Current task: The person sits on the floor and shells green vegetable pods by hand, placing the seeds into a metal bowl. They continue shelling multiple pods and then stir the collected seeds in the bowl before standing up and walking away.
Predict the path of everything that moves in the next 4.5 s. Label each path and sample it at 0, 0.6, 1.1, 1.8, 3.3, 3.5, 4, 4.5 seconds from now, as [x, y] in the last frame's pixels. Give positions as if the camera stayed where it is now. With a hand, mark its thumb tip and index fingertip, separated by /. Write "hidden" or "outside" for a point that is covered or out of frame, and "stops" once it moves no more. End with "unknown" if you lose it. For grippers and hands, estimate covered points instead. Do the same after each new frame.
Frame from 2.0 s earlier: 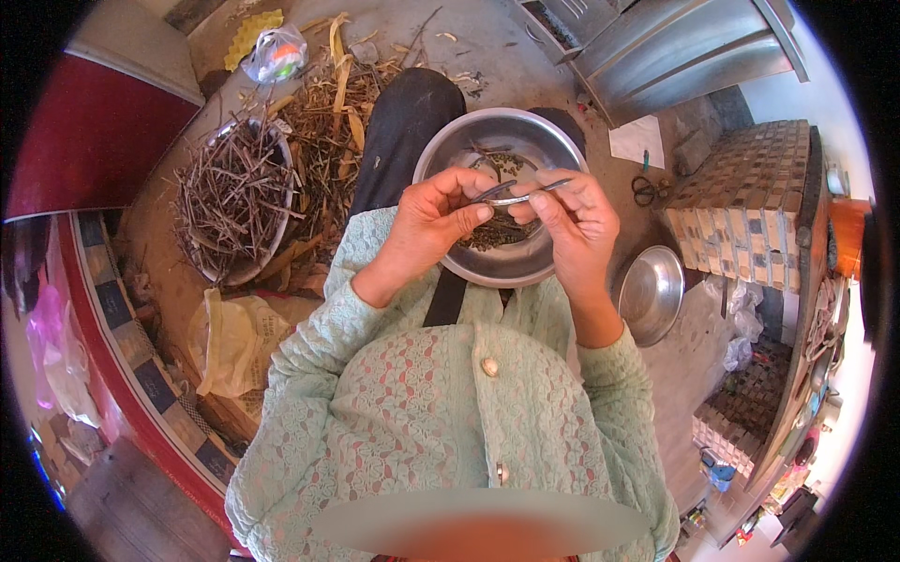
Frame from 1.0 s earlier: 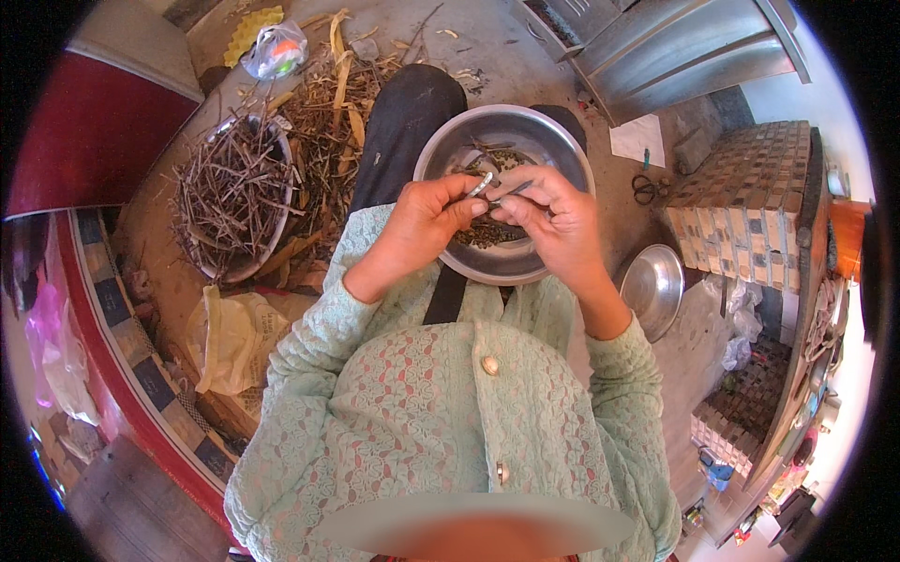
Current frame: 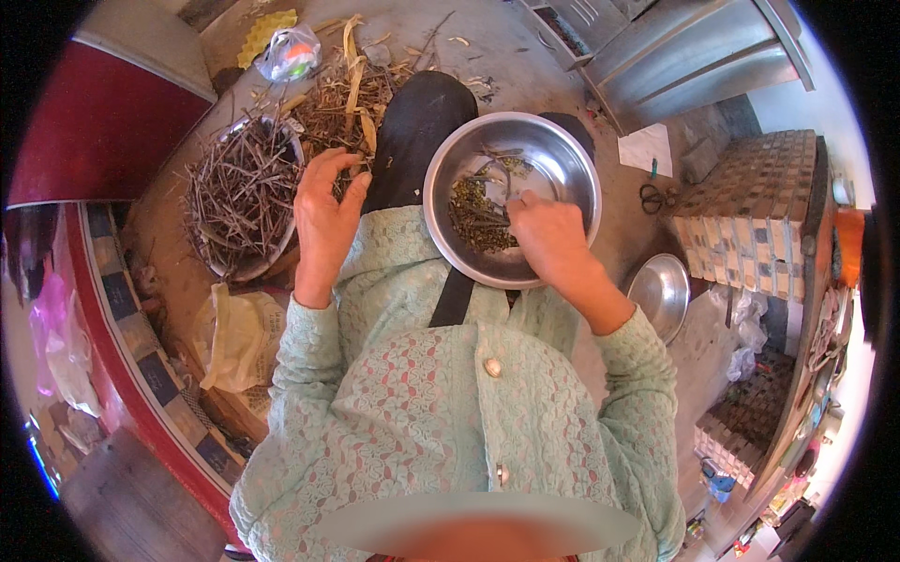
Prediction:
metal bowl of shelled beans: [512, 200] [512, 200] [512, 200] [512, 200] [496, 201] stops
dark dried bean pod: [503, 214] [501, 187] [500, 188] [516, 198] hidden hidden hidden hidden
small bunch of dried bean pods: hidden hidden hidden hidden [512, 181] [527, 170] [548, 183] [539, 193]
left hand: [362, 177]/[351, 160] [506, 216]/[504, 209] [503, 212]/[501, 216] [510, 228]/[509, 224] [430, 176]/[427, 150] [431, 178]/[425, 151] [413, 161]/[405, 146] [524, 213]/[525, 198]
right hand: [525, 223]/[524, 216] [513, 229]/[523, 229] [506, 231]/[523, 229] [511, 220]/[521, 220] [509, 200]/[506, 177] [516, 184]/[526, 166] [545, 174]/[538, 184] [547, 180]/[524, 188]

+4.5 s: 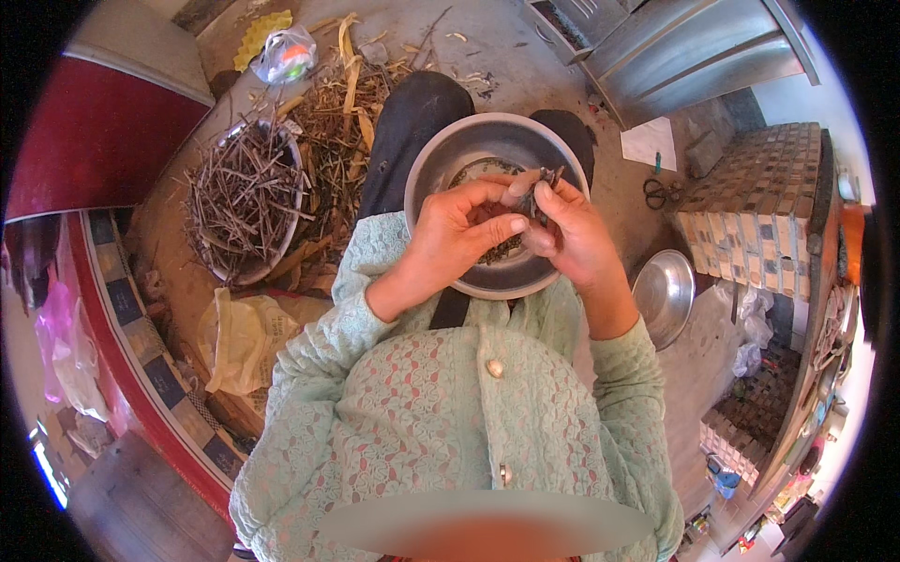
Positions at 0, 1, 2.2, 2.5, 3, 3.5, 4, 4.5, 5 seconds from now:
small bunch of dried bean pods: [537, 197] [532, 195] [531, 204] [534, 207] [536, 206] [528, 208] [571, 174] [560, 193] [541, 151]
left hand: [522, 218]/[523, 201] [505, 218]/[508, 221] [497, 217]/[506, 217] [494, 213]/[508, 206] [495, 211]/[504, 213] [503, 222]/[511, 229] [442, 194]/[453, 199] [294, 182]/[281, 171] [395, 373]/[419, 332]
right hand: [545, 183]/[521, 192] [532, 198]/[527, 196] [524, 206]/[516, 203] [530, 205]/[524, 204] [539, 195]/[537, 210] [524, 199]/[535, 215] [560, 176]/[547, 163] [582, 170]/[541, 156] [522, 163]/[485, 161]

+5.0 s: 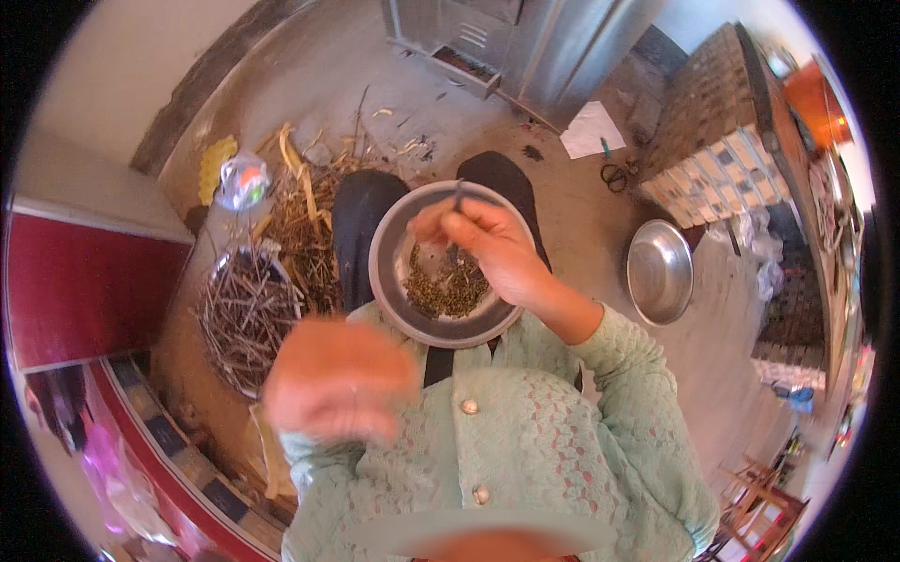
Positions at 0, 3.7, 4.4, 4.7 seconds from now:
small bunch of dried bean pods: [457, 215] hidden [478, 230] [480, 237]
left hand: [391, 432]/[401, 397] [414, 228]/[415, 222] [464, 263]/[455, 257] [470, 267]/[466, 269]

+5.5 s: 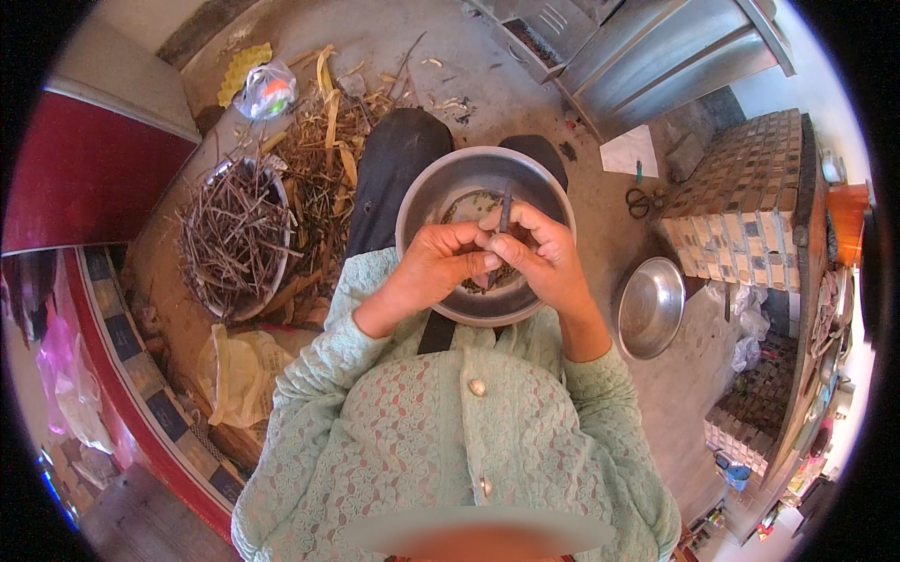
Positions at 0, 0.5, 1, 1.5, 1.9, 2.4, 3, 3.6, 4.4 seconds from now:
small bunch of dried bean pods: [503, 225] [483, 213] [499, 224] [488, 231] [483, 237] [482, 242] [487, 263] stops
left hand: [497, 260]/[501, 258] [483, 232]/[484, 242] [480, 228]/[487, 222] [474, 233]/[482, 227] [470, 237]/[473, 233] [460, 243]/[459, 246] [469, 248]/[471, 255] [469, 248]/[471, 255] [466, 251]/[463, 256]
right hand: [497, 240]/[489, 228] [499, 243]/[505, 207] [499, 246]/[508, 233] [489, 244]/[495, 235] [481, 251]/[496, 247] [471, 258]/[490, 260] [476, 266]/[490, 264] [476, 272]/[487, 273] [473, 265]/[487, 260]

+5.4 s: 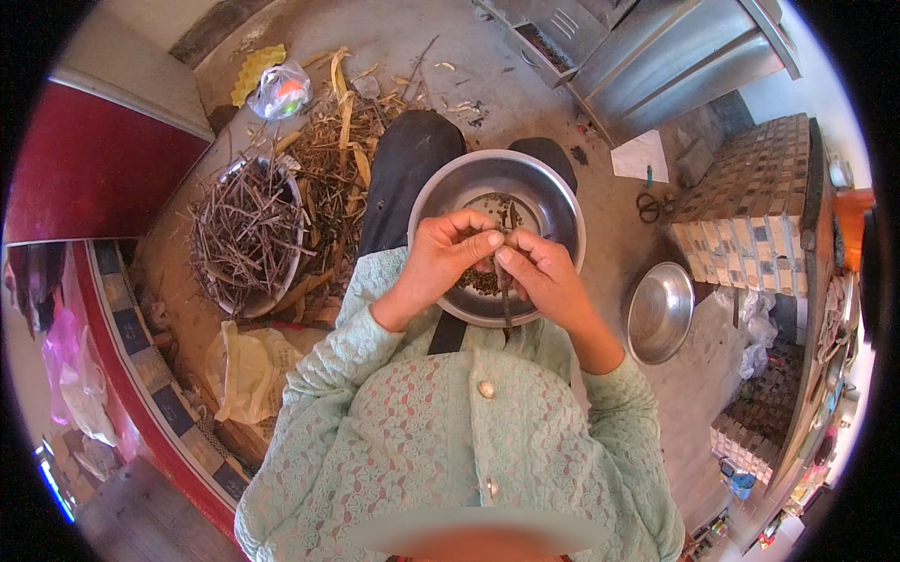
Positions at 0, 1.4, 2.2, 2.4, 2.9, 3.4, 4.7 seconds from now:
small bunch of dried bean pods: [503, 271] [530, 282] [535, 289] [532, 290] [501, 255] [497, 253] [497, 267]
left hand: [495, 232]/[496, 237] [501, 255]/[493, 263] [489, 264]/[498, 256] [485, 266]/[493, 260] [482, 250]/[484, 243] [489, 256]/[490, 256] [490, 267]/[492, 268]
right hand: [499, 254]/[501, 263] [515, 266]/[524, 274] [511, 269]/[514, 283] [508, 273]/[511, 290] [510, 254]/[508, 260] [498, 254]/[507, 250] [501, 265]/[509, 263]

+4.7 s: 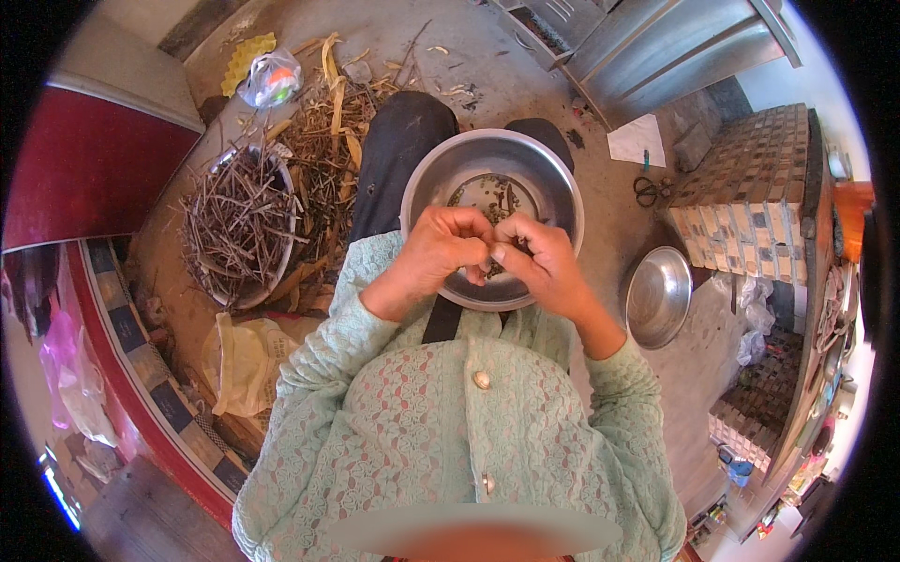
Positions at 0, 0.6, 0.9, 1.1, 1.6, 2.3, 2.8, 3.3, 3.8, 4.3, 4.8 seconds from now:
small bunch of dried bean pods: [494, 249] [495, 247] [502, 244] [499, 231] [497, 236] [498, 229] [498, 237] [504, 250] [510, 235] [513, 243] [514, 246]
left hand: [486, 249]/[489, 250] [486, 255]/[482, 256] [487, 243]/[483, 247] [484, 233]/[482, 236] [486, 241]/[489, 241] [482, 227]/[485, 226] [482, 237]/[481, 238] [487, 246]/[492, 248] [479, 227]/[485, 228] [496, 237]/[501, 242] [496, 245]/[498, 239]
right hand: [497, 247]/[505, 245] [495, 252]/[507, 248] [504, 245]/[511, 247] [504, 237]/[513, 233] [500, 245]/[512, 231] [500, 243]/[516, 230] [503, 246]/[512, 233] [503, 260]/[509, 248] [520, 244]/[525, 235] [517, 253]/[525, 241] [506, 259]/[524, 237]

